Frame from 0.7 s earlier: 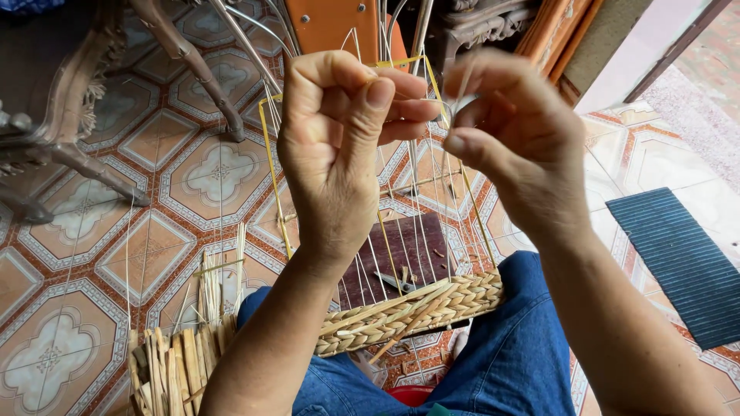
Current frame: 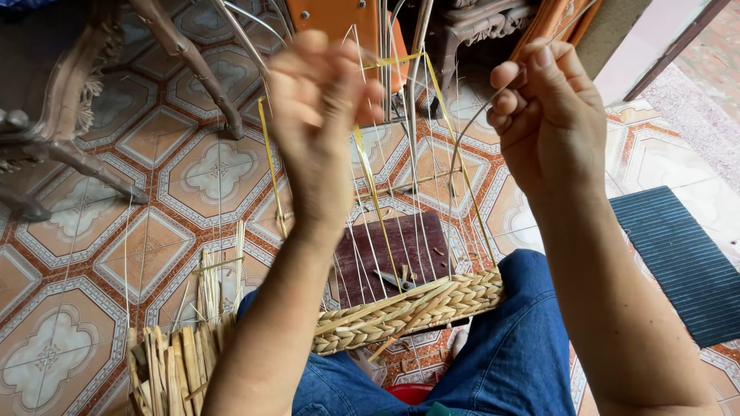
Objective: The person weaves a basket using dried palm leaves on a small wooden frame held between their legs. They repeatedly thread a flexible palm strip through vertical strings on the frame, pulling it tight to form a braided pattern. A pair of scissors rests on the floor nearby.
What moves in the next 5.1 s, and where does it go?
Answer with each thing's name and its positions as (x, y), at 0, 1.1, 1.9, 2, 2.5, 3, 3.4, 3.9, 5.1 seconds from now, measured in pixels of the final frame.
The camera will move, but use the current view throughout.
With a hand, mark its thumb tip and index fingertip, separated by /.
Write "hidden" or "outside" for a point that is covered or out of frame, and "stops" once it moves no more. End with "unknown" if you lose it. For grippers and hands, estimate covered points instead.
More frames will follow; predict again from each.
yellow weaving frame with strings and braided panel: (379, 206) (379, 206) (379, 206) (379, 206) (379, 206) (383, 179) (384, 183) (383, 180) (381, 187)
long dried palm strip: (350, 317) (350, 317) (350, 317) (350, 317) (350, 317) (327, 277) (324, 275) (322, 262) (331, 239)
thin palm fiber strand: (506, 88) (437, 137) (500, 134) (499, 136) hidden hidden hidden hidden hidden
thin white string: (347, 52) (368, 95) (331, 134) (358, 138) hidden hidden hidden hidden hidden
left hand: (341, 73)/(337, 52) (401, 111)/(412, 115) (372, 140)/(373, 134) (420, 163)/(412, 148) (388, 180)/(394, 185) (441, 275)/(432, 257) (420, 256)/(424, 252) (431, 252)/(424, 255) (398, 261)/(401, 254)
right hand: (552, 47)/(539, 56) (437, 149)/(435, 125) (520, 119)/(506, 120) (519, 119)/(504, 121) (528, 125)/(515, 125) (453, 237)/(451, 230) (442, 261)/(434, 248) (439, 249)/(442, 242) (424, 260)/(421, 248)

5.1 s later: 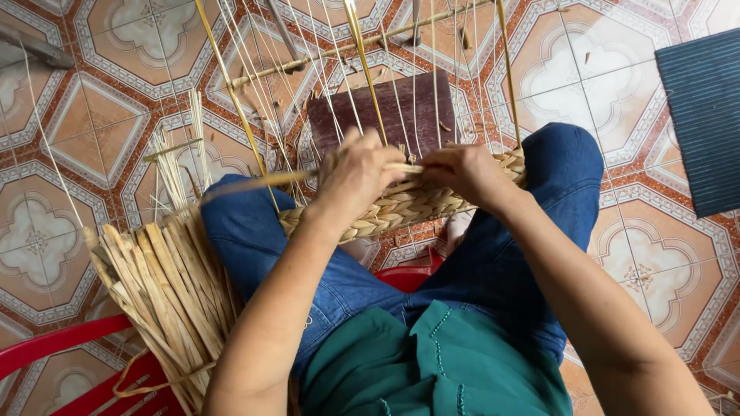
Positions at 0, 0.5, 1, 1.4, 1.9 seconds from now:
long dried palm strip: (301, 176) (427, 71) (291, 234) (277, 214) (263, 203)
left hand: (398, 180)/(401, 169) (425, 136)/(432, 144) (392, 185)/(374, 174) (404, 198)/(393, 172) (411, 161)/(404, 155)
right hand: (429, 175)/(426, 160) (438, 157)/(436, 158) (427, 158)/(428, 157) (440, 147)/(438, 149) (422, 165)/(429, 160)

